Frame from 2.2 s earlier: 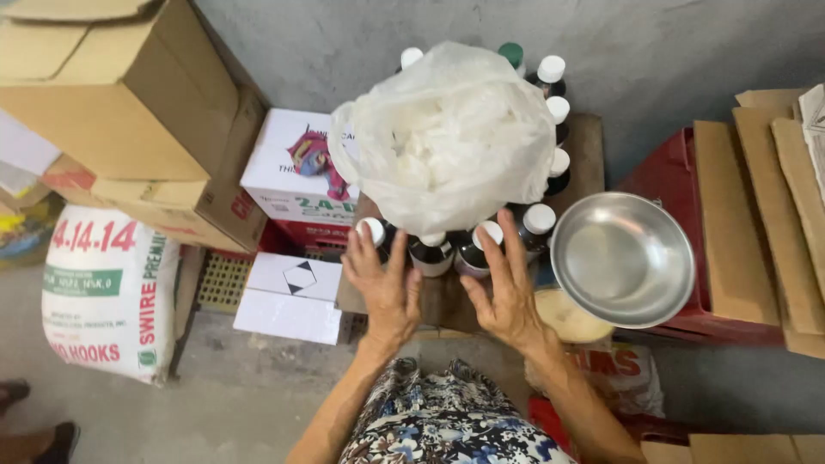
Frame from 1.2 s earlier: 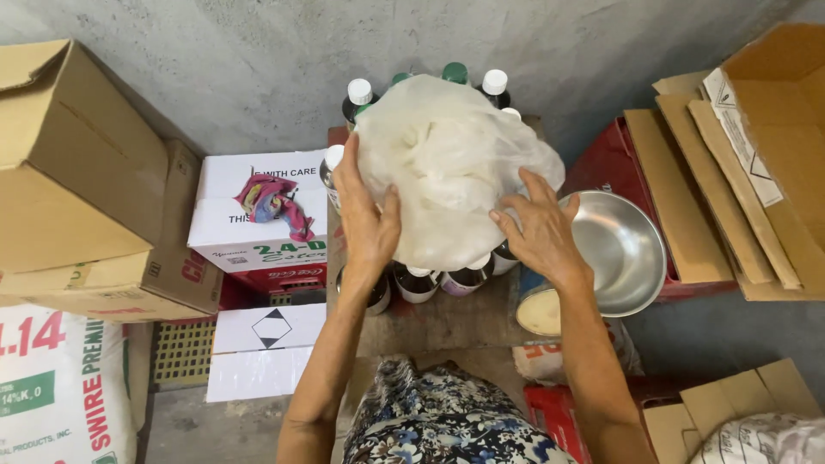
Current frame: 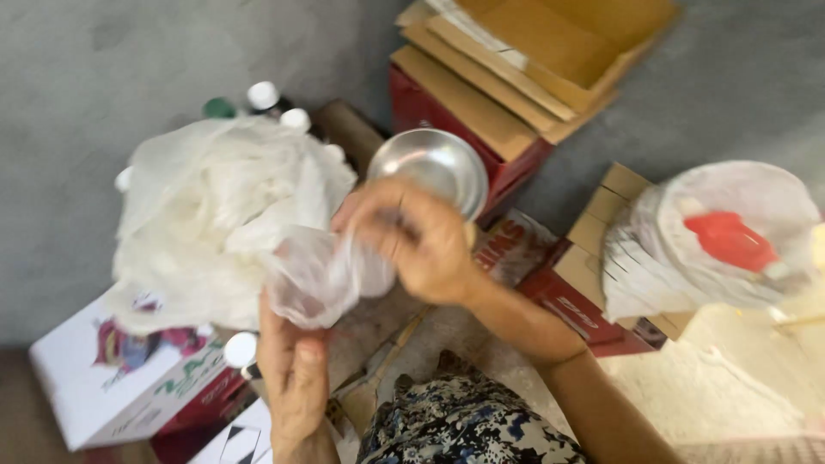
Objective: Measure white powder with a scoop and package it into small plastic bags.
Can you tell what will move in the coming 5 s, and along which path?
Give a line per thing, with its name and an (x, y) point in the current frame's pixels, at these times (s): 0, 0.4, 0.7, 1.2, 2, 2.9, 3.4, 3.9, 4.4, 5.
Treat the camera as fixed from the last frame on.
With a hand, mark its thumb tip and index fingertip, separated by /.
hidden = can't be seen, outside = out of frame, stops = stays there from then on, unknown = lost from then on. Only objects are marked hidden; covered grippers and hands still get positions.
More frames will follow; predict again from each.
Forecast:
small clear plastic bag: (322, 275) (500, 302) (620, 354) (658, 366) (655, 306) (707, 212) (667, 190) (650, 208) (742, 169) outside
red plastic scoop: (732, 241) (732, 241) (732, 241) (732, 241) (732, 241) (740, 258) (767, 283) (708, 283) (753, 288) (786, 292)
left hand: (308, 333)/(287, 257) (512, 316)/(501, 278) (605, 355)/(603, 336) (609, 352)/(611, 346) (619, 274)/(622, 274) (694, 210)/(692, 212) (654, 186)/(655, 186) (672, 220)/(643, 199) (748, 171)/(737, 165) outside
right hand: (360, 229)/(353, 224) (521, 331)/(524, 315) (633, 357)/(634, 358) (716, 344)/(706, 334) (728, 311)/(710, 303) (785, 266)/(797, 256) (816, 278)/(824, 278) (749, 283)/(760, 281) (798, 300)/(815, 300) outside

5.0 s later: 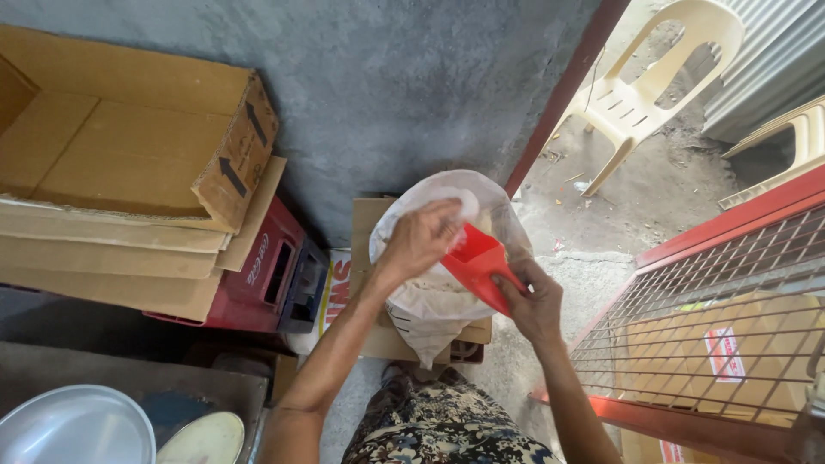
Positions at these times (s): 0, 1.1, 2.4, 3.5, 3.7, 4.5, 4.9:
small clear plastic bag: (454, 210) (477, 199) (264, 266) (104, 415) (108, 421) (91, 423) (82, 425)
red plastic scoop: (478, 263) (505, 236) (329, 270) (11, 425) (0, 457) (4, 444) (47, 394)
left hand: (459, 219)/(458, 201) (449, 266)/(443, 238) (255, 330)/(239, 328) (24, 462)/(19, 453) (22, 461)/(17, 452) outside outside
right hand: (496, 278)/(500, 275) (516, 247)/(523, 248) (343, 267)/(348, 255) outside outside (7, 426)/outside (78, 380)/(61, 367)

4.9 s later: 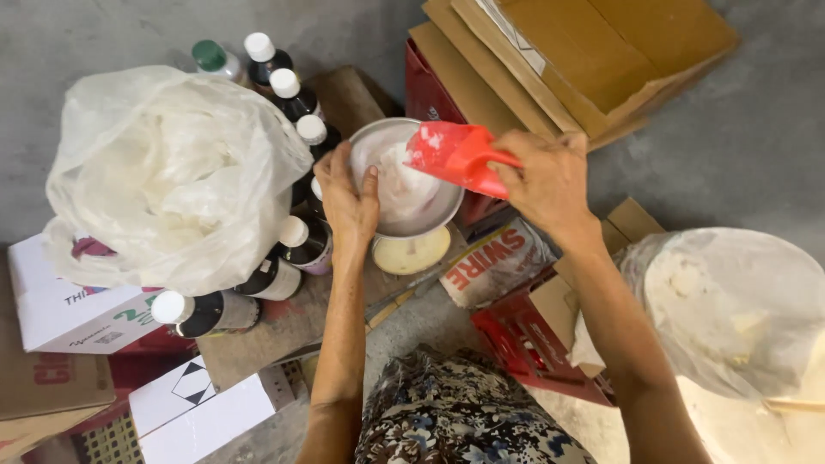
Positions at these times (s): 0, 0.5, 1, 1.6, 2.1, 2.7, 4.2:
small clear plastic bag: (402, 183) (372, 178) (372, 178) (372, 178) (372, 178) (372, 178) (389, 165)
red plastic scoop: (459, 155) (681, 262) (735, 375) (727, 370) (712, 367) (715, 354) (472, 179)
left hand: (372, 171)/(346, 142) (511, 213)/(514, 191) (598, 313)/(591, 290) (627, 330)/(617, 310) (630, 334)/(618, 313) (626, 335)/(617, 312) (372, 188)/(344, 177)
right hand: (491, 166)/(496, 150) (729, 291)/(742, 285) (751, 373)/(763, 371) (733, 387)/(747, 383) (724, 379)/(738, 375) (729, 367)/(741, 365) (493, 177)/(503, 155)

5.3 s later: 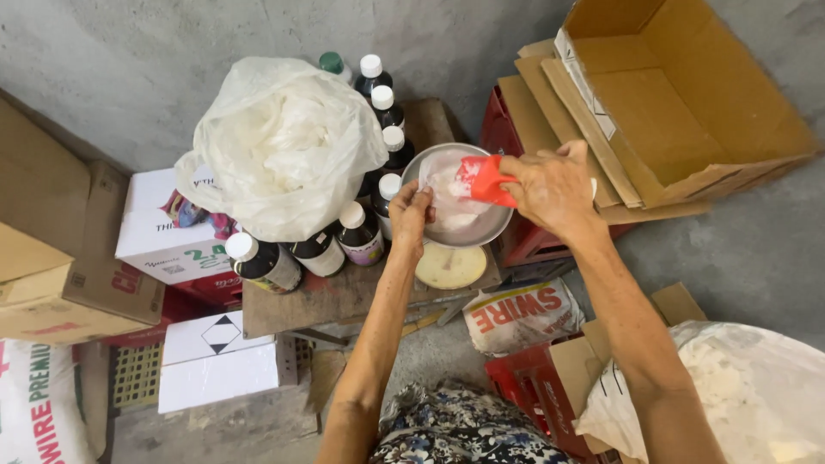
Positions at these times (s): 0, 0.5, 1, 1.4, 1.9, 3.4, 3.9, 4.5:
red plastic scoop: (489, 179) (467, 183) (487, 177) (489, 180) (513, 176) (744, 414) (764, 424) (793, 406)
left hand: (428, 189)/(427, 180) (427, 187)/(429, 179) (429, 188)/(434, 181) (430, 184)/(433, 181) (430, 189)/(423, 174) (667, 387)/(662, 356) (664, 386)/(661, 353) (637, 352)/(644, 322)
right hand: (502, 186)/(506, 174) (482, 187)/(483, 179) (507, 172)/(500, 172) (502, 188)/(507, 174) (536, 188)/(548, 179) (748, 434)/(760, 428) (774, 438)/(796, 428) (821, 438)/outside

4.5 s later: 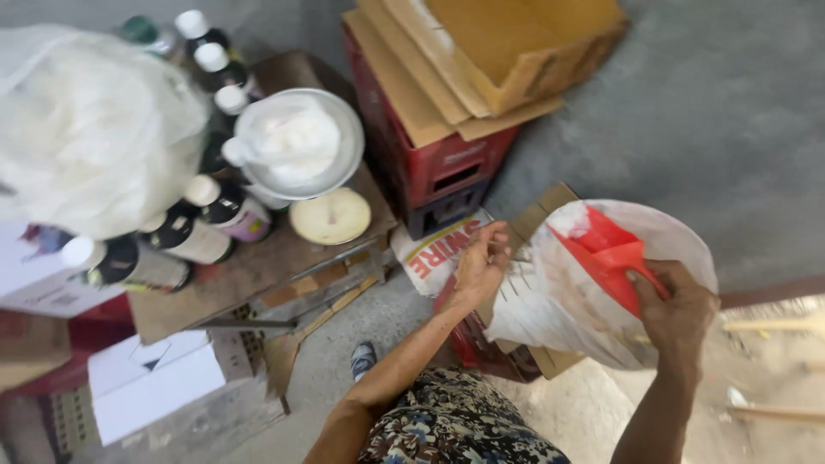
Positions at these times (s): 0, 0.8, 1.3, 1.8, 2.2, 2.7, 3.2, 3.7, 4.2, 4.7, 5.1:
small clear plastic bag: (290, 138) (306, 148) (310, 151) (312, 149) (316, 150) (309, 135) (297, 140) stops
red plastic scoop: (606, 254) (341, 132) (341, 125) (327, 124) (334, 116) (366, 118) (614, 260) (591, 250) stops
left hand: (503, 252)/(502, 224) (288, 157)/(275, 151) (294, 152)/(290, 141) (293, 150)/(287, 137) (295, 150)/(291, 137) (289, 152)/(263, 131) (384, 170)/(362, 143) (576, 260)/(574, 241) (608, 262)/(597, 242) (378, 227)/(361, 207) (287, 184)/(270, 168)
right hand: (631, 274)/(645, 267) (341, 126)/(345, 113) (338, 118)/(335, 104) (328, 118)/(327, 105) (338, 110)/(338, 99) (383, 119)/(387, 104) (645, 288)/(659, 282) (639, 275)/(673, 253) (624, 256)/(638, 240) (449, 179)/(447, 153) (338, 98)/(338, 74)

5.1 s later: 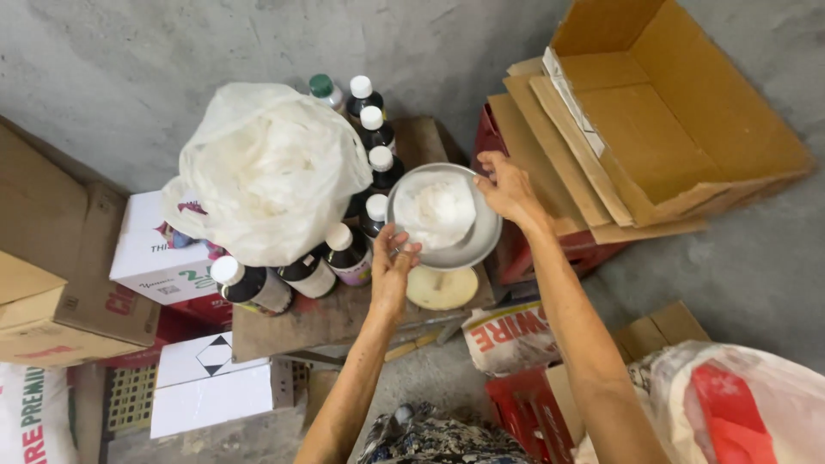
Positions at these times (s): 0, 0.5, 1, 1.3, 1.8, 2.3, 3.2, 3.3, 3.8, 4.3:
small clear plastic bag: (433, 209) (436, 204) (438, 193) (445, 187) (458, 176) (462, 185) (453, 213) (450, 211) (440, 203) (434, 238)
left hand: (407, 248)/(392, 226) (417, 209)/(414, 203) (399, 155)/(401, 152) (394, 140)/(396, 137) (433, 145)/(434, 135) (455, 231)/(421, 162) (461, 217)/(461, 209) (455, 223)/(456, 207) (449, 174)/(440, 169) (451, 202)/(443, 200)
right hand: (477, 176)/(483, 153) (451, 176)/(455, 172) (469, 134)/(471, 117) (500, 116)/(502, 94) (445, 234)/(446, 162) (438, 180)/(438, 165) (490, 162)/(493, 142) (504, 164)/(506, 156) (481, 250)/(484, 242) (476, 173)/(482, 163)

